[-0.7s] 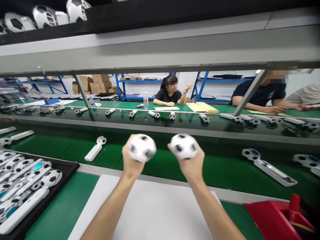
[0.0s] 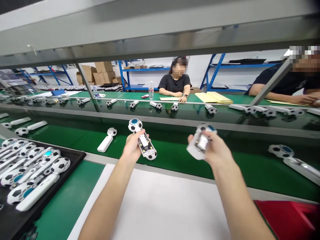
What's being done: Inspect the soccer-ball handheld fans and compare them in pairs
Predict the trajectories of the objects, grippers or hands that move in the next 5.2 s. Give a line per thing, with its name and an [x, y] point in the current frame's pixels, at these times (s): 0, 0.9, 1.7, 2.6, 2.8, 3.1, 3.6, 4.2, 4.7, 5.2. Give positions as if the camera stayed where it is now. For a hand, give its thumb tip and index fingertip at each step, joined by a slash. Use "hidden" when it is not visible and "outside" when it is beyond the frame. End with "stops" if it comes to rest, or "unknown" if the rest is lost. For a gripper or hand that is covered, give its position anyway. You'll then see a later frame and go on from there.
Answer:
soccer-ball handheld fan: hidden [134, 139] [144, 151] stops
soccer-ball handheld fan: hidden [182, 144] hidden [226, 150] stops
soccer-ball handheld fan: [107, 140] [107, 140] [107, 140] [140, 130] [146, 126] [150, 121] [164, 122] [165, 122] [159, 123] [151, 122]
soccer-ball handheld fan: [150, 153] [150, 153] [181, 149] [183, 129] hidden hidden hidden hidden hidden hidden
left hand: [145, 130]/[143, 133] [142, 139]/[139, 134] [138, 141]/[137, 139] [144, 133]/[148, 128] [153, 134]/[154, 123] [159, 137]/[153, 117] [166, 146]/[164, 128] [167, 143]/[167, 130] [167, 148]/[162, 124] [163, 141]/[161, 124]

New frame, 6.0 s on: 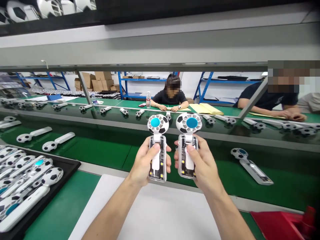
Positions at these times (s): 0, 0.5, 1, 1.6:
soccer-ball handheld fan: [158, 147] [154, 153] [114, 148] [143, 143]
soccer-ball handheld fan: [188, 145] [213, 159] [260, 186] [178, 155]
left hand: [160, 143]/[161, 144] [153, 149]/[151, 147] [130, 137]/[127, 140] [151, 147]/[146, 142]

